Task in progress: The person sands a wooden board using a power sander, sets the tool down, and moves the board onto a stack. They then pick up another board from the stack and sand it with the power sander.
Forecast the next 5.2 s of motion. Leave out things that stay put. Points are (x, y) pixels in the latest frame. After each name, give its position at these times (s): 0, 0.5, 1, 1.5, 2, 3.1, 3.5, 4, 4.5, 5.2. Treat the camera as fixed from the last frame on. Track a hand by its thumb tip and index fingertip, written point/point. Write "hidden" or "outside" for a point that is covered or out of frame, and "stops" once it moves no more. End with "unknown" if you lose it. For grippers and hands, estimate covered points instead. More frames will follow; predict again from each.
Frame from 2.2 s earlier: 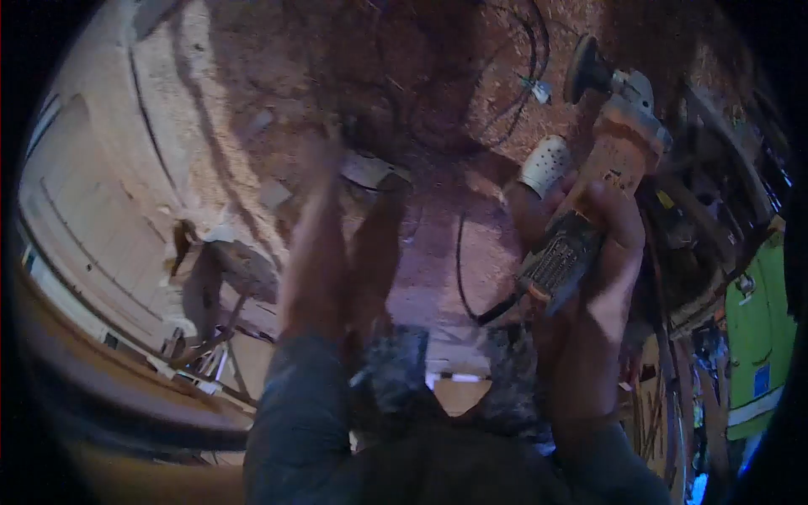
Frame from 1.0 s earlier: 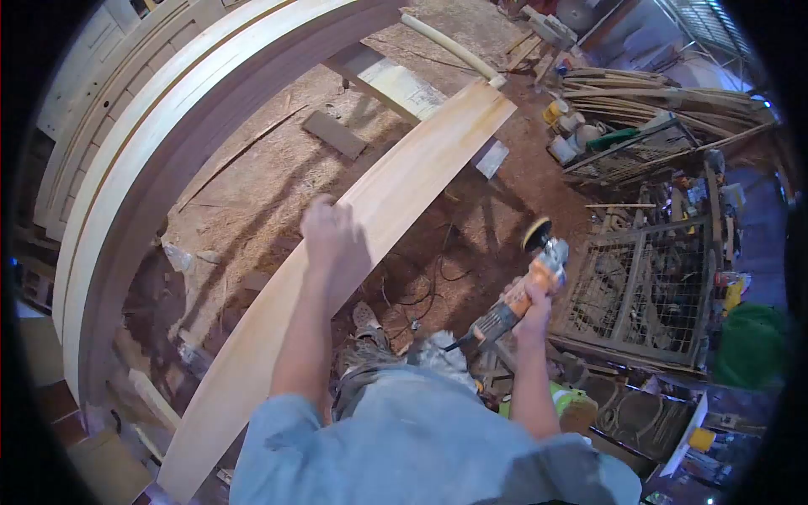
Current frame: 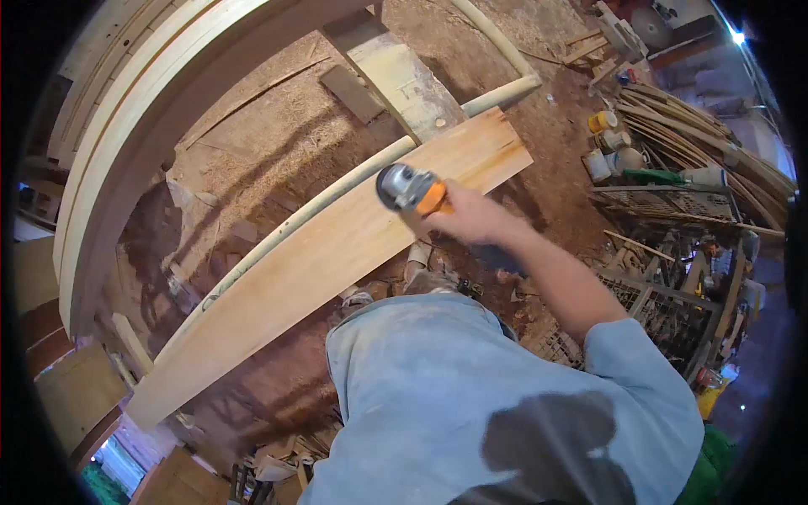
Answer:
orange and grey power sander: (432, 199) (513, 138) (441, 181) (533, 134) (459, 178) (521, 171) (522, 189) (545, 186) (560, 185) (420, 269)
left hand: (306, 400)/(306, 405) (242, 369)/(238, 377) (304, 194)/(295, 211) (300, 197)/(292, 213) (301, 196)/(294, 214) (301, 198)/(294, 215) (303, 197)/(294, 215) (303, 196)/(294, 214) (301, 198)/(294, 217) (302, 202)/(292, 209)
right hand: (425, 217)/(435, 189) (501, 144)/(504, 141) (441, 193)/(450, 181) (523, 136)/(525, 138) (465, 184)/(475, 172) (508, 174)/(518, 170) (511, 198)/(521, 188) (532, 190)/(538, 186) (545, 190)/(549, 182) (412, 286)/(435, 263)

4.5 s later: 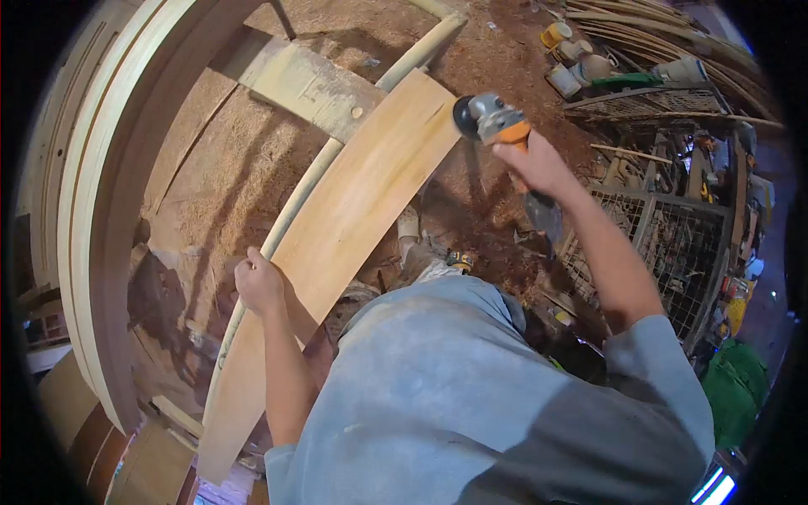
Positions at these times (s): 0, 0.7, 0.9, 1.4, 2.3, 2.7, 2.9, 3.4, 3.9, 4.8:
orange and grey power sander: (511, 136) (380, 284) (371, 283) (459, 155) (488, 130) (460, 161) (414, 215) (502, 121) (437, 177) (403, 196)
left hand: (251, 247)/(255, 263) (255, 248)/(253, 253) (244, 257)/(248, 270) (242, 259)/(248, 277) (244, 261)/(244, 278) (243, 262)/(244, 278) (244, 262)/(245, 278) (243, 264)/(243, 277) (243, 263)/(244, 278) (230, 272)/(234, 275)
right hand: (494, 150)/(499, 135) (375, 305)/(395, 270) (368, 303)/(385, 266) (446, 173)/(450, 152) (474, 147)/(485, 127) (446, 184)/(461, 162) (412, 235)/(433, 197) (487, 132)/(492, 119) (430, 189)/(444, 160) (390, 218)/(399, 190)

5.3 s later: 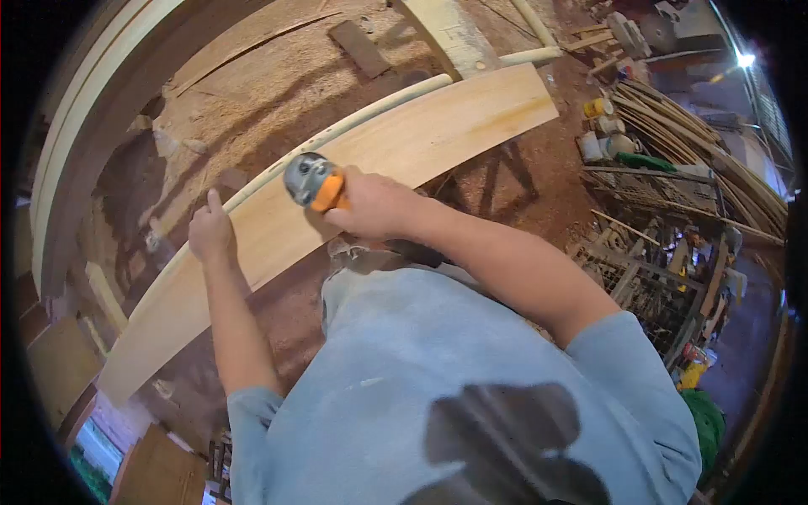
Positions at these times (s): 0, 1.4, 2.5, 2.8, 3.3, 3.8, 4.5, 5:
orange and grey power sander: (328, 193) (435, 160) (276, 210) (365, 156) (465, 111) (553, 92) (447, 142) (374, 214)
left hand: (213, 188)/(212, 208) (212, 189)/(210, 209) (183, 206)/(185, 215) (183, 210)/(186, 228) (308, 156)/(287, 166) (307, 157)/(287, 173) (285, 147)/(285, 149) (242, 154)/(232, 168)
right hand: (340, 205)/(362, 179) (425, 175)/(438, 158) (281, 229)/(299, 192) (358, 175)/(376, 148) (457, 123)/(461, 114) (544, 92)/(542, 92) (440, 153)/(454, 135) (378, 236)/(393, 200)

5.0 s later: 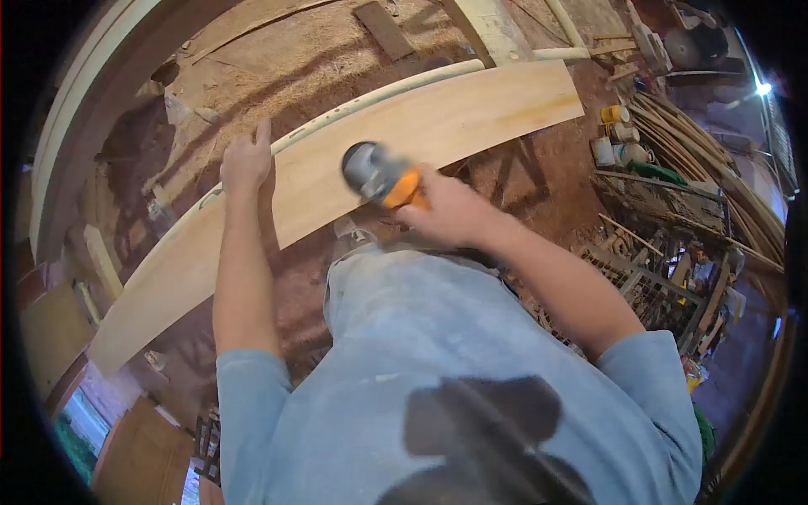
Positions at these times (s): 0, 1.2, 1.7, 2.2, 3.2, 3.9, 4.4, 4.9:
orange and grey power sander: (400, 188) (559, 139) (599, 118) (497, 149) (580, 119) (601, 122) (522, 171) (302, 259)
left hand: (263, 117)/(249, 133) (419, 139)/(388, 145) (420, 135)/(388, 141) (343, 83)/(325, 90) (331, 71)/(311, 101) (333, 70)/(314, 98) (245, 207)/(232, 218) (164, 258)/(165, 262)
right hand: (404, 211)/(420, 177) (550, 147)/(555, 134) (590, 118)/(588, 121) (499, 161)/(506, 146) (574, 128)/(573, 120) (594, 124)/(592, 122) (509, 180)/(513, 165) (302, 280)/(310, 233)

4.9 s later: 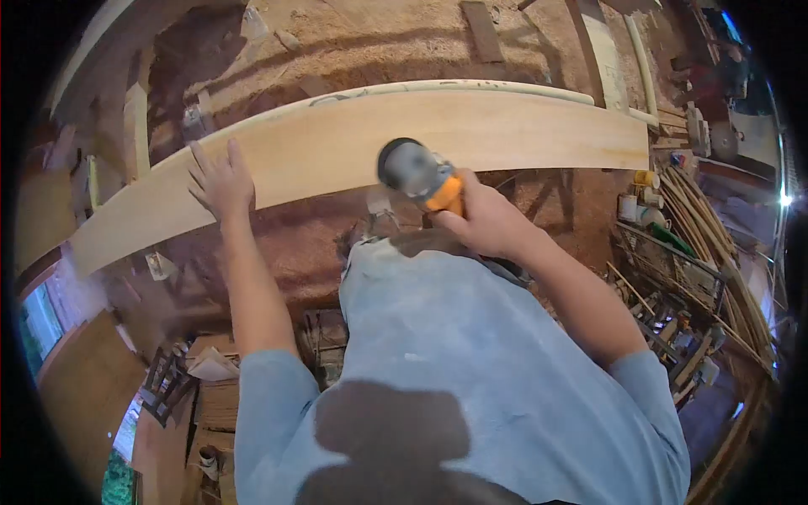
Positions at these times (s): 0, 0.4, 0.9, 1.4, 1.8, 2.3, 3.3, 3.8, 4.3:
orange and grey power sander: (442, 194) (424, 158) (603, 163) (653, 158) (617, 149) (390, 148) (558, 125) (642, 147) (653, 172)
long pale wooden board: (360, 141) (360, 141) (360, 141) (360, 141) (360, 141) (360, 141) (360, 141) (360, 141) (406, 137)
left hand: (235, 143)/(224, 152) (248, 141)/(235, 150) (492, 152)/(463, 148) (517, 152)/(487, 146) (398, 135)/(366, 139) (194, 144)/(185, 152) (376, 131)/(345, 130) (259, 165)/(238, 176) (233, 181)/(244, 176)
right hand: (443, 213)/(454, 174) (430, 180)/(445, 151) (595, 169)/(597, 159) (650, 154)/(644, 156) (611, 144)/(608, 146) (381, 167)/(405, 141) (544, 128)/(545, 126) (636, 143)/(629, 143) (649, 171)/(641, 167)

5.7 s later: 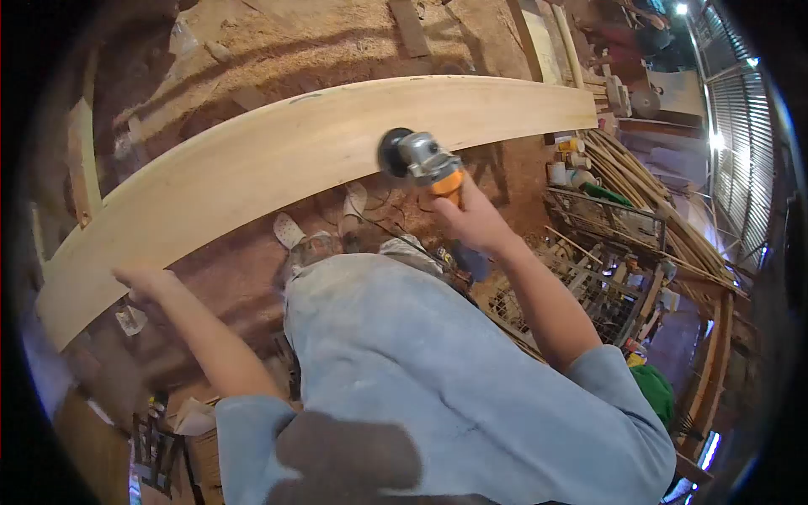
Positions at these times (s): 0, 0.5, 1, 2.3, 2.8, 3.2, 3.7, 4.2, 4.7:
orange and grey power sander: (444, 183) (565, 143) (471, 140) (436, 101) (559, 107) (573, 144) (459, 173) (239, 225) (364, 164)
long pale wooden board: (316, 145) (326, 130) (319, 134) stops
left hand: (121, 261)/(140, 275) (111, 251)/(117, 264) (311, 158)/(285, 170) (245, 152)/(220, 158) (152, 228)/(137, 235) (145, 226)/(152, 202) (148, 238)/(162, 247) (102, 214)/(97, 216) (114, 214)/(107, 218)
right hand: (432, 198)/(442, 174) (557, 141)/(552, 145) (462, 150)/(464, 138) (426, 111)/(429, 101) (551, 105)/(547, 110) (567, 141)/(559, 141) (449, 184)/(454, 167) (234, 254)/(262, 210) (347, 185)/(363, 156)

